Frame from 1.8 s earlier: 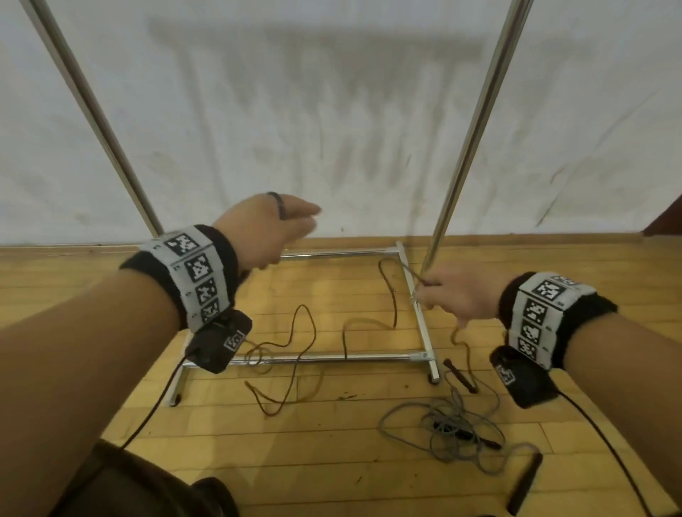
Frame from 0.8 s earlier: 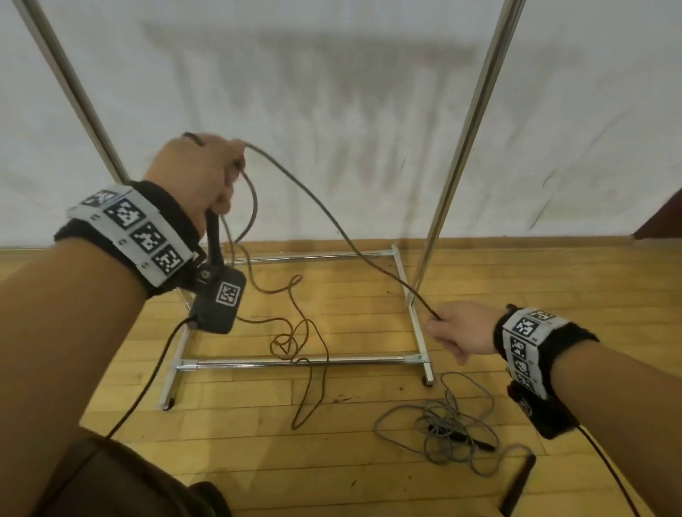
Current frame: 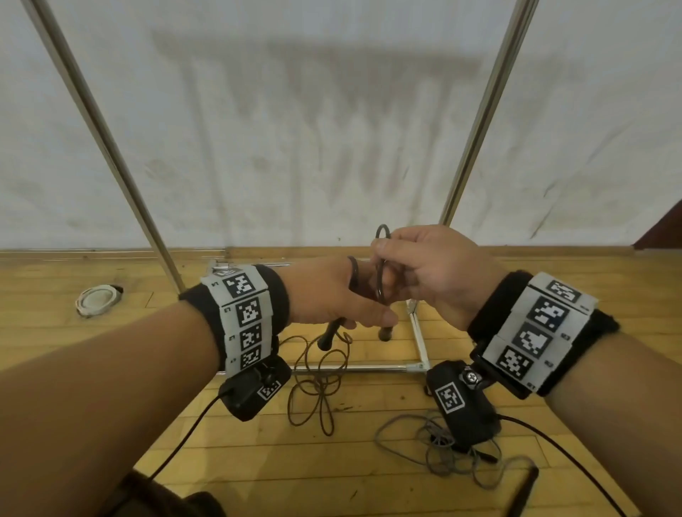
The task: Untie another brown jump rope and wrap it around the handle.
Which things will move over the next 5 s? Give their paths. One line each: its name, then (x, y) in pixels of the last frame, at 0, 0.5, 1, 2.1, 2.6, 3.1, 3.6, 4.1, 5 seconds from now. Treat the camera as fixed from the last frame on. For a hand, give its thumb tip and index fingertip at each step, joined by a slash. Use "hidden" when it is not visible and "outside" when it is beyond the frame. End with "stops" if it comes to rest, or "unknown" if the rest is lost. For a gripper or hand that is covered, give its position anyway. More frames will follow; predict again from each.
brown jump rope with dark handles: (346, 314) (330, 325) (363, 314) (277, 182) (312, 318) (312, 270) (339, 245) (353, 246) (350, 291)
left hand: (400, 318)/(392, 309) (365, 295)/(362, 301) (367, 339)/(362, 355) (255, 194)/(252, 191) (352, 285)/(371, 292) (325, 222)/(337, 214) (319, 136)/(330, 183) (310, 198)/(336, 203) (342, 316)/(343, 308)
right hand: (376, 244)/(373, 268) (414, 247)/(411, 262) (379, 344)/(334, 296) (469, 210)/(486, 183) (352, 312)/(328, 269) (328, 259)/(317, 281) (359, 239)/(339, 269) (372, 232)/(366, 259) (351, 275)/(356, 284)

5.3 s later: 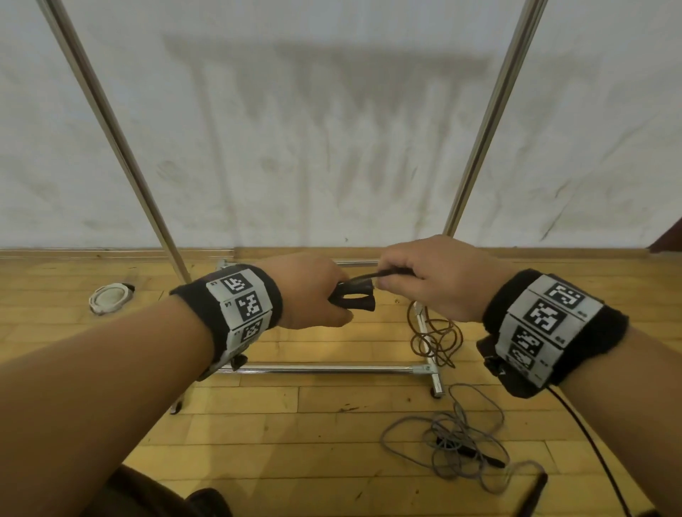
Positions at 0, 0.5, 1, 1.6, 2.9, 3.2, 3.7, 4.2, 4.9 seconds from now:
brown jump rope with dark handles: (360, 291) (370, 287) (370, 275) (365, 286) (362, 275) (389, 313) (386, 255) (360, 309) (378, 239)
left hand: (352, 311)/(337, 307) (359, 308)/(350, 298) (354, 295)/(353, 285) (325, 287)/(336, 280) (324, 269)/(339, 263) (358, 304)/(380, 290) (368, 240)/(366, 247) (343, 300)/(344, 311) (370, 244)/(362, 244)
right hand: (375, 276)/(374, 284) (390, 264)/(387, 275) (392, 249)/(393, 266) (383, 274)/(385, 289) (384, 271)/(396, 287) (393, 261)/(398, 277) (385, 248)/(376, 290) (360, 308)/(367, 322) (386, 257)/(379, 292)

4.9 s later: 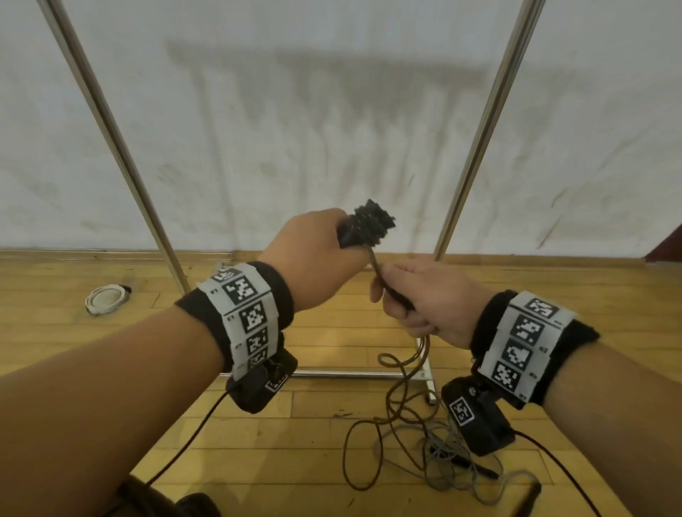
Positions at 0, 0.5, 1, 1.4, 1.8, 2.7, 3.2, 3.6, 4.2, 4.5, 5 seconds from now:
brown jump rope with dark handles: (371, 245) (379, 323) (380, 284) (381, 254) (342, 261) (249, 183) (278, 222) (345, 263) (349, 271) (362, 261) (385, 353)
left hand: (362, 249)/(355, 249) (356, 315)/(357, 323) (361, 281)/(357, 271) (377, 251)/(369, 265) (352, 259)/(357, 269) (247, 161)/(243, 174) (283, 199)/(281, 214) (362, 244)/(354, 258) (377, 246)/(361, 258) (391, 283)/(373, 283) (377, 379)/(354, 348)
right hand: (379, 263)/(371, 298) (367, 305)/(378, 307) (375, 258)/(364, 268) (387, 231)/(374, 246) (342, 270)/(334, 285) (467, 296)/(468, 312) (421, 317)/(424, 296) (336, 314)/(327, 298) (354, 327)/(326, 285) (349, 316)/(344, 326) (371, 305)/(392, 312)

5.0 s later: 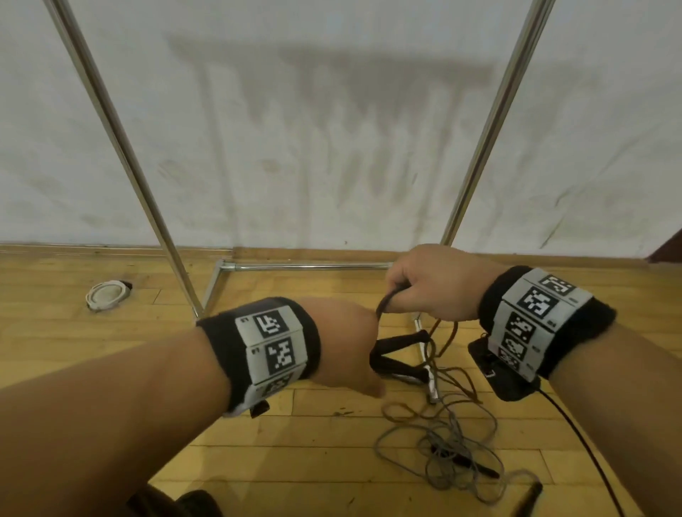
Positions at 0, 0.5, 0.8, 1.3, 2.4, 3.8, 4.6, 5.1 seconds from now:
brown jump rope with dark handles: (390, 352) (355, 262) (345, 255) (381, 352) (383, 357) (374, 309) (367, 279) (346, 279)
left hand: (382, 379)/(358, 347) (345, 283)/(351, 275) (380, 241)/(364, 259) (359, 380)/(375, 327) (369, 386)/(372, 359) (372, 338)/(364, 334) (388, 298)/(380, 310) (341, 296)/(338, 299)
right hand: (376, 304)/(398, 311) (365, 291)/(369, 307) (384, 294)/(387, 315) (373, 311)/(388, 314) (387, 321)/(397, 325) (377, 275)/(370, 281) (370, 294)/(355, 276) (355, 285)/(358, 296)

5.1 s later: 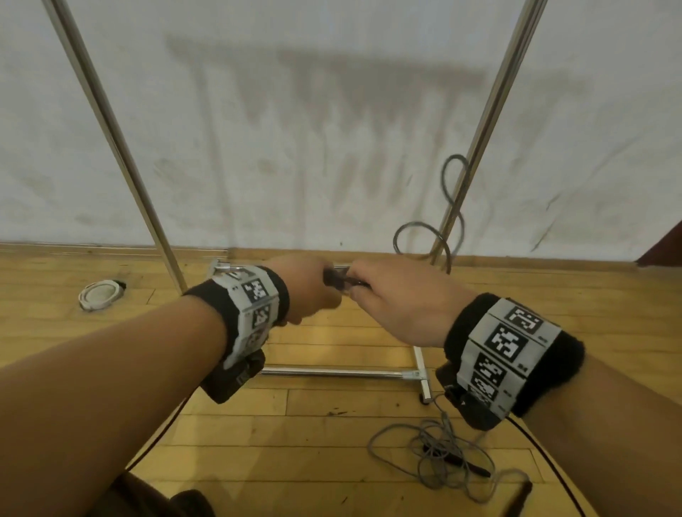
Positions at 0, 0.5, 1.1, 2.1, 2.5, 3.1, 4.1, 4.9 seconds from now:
brown jump rope with dark handles: (339, 278) (317, 204) (312, 235) (360, 317) (332, 255) (378, 294) (339, 242) (324, 257)
left hand: (334, 295)/(331, 298) (337, 165)/(335, 203) (333, 221)/(321, 234) (345, 333)/(340, 323) (321, 278)/(320, 269) (404, 313)/(389, 329) (353, 256)/(350, 254) (344, 247)/(340, 259)
right hand: (347, 285)/(350, 295) (367, 291)/(360, 303) (362, 340)/(361, 278) (363, 290)/(365, 299) (363, 275)/(365, 296) (368, 310)/(356, 313) (369, 268)/(360, 277) (370, 273)/(377, 250)

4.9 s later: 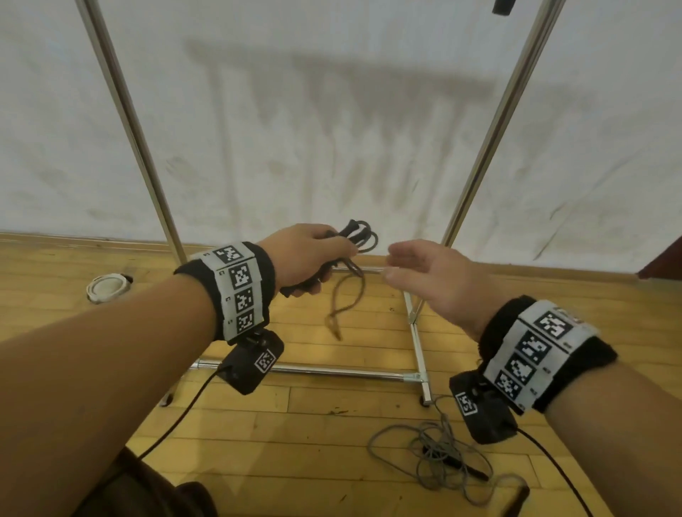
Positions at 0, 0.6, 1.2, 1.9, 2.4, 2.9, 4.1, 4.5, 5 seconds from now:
brown jump rope with dark handles: (336, 256) (385, 346) (344, 266) (348, 259) (352, 274) (350, 262) (342, 260) (345, 262) (357, 254)
left hand: (356, 246)/(350, 258) (389, 364)/(371, 360) (368, 267)/(361, 269) (366, 228)/(370, 254) (376, 253)/(380, 266) (365, 238)/(369, 250) (349, 233)/(357, 250) (357, 238)/(361, 255) (364, 235)/(368, 249)
right hand: (379, 272)/(385, 251) (372, 310)/(378, 321) (379, 261)/(379, 278) (415, 242)/(396, 250) (387, 245)/(376, 239) (391, 234)/(388, 211) (378, 240)/(373, 213) (382, 240)/(383, 215) (386, 240)/(380, 218)

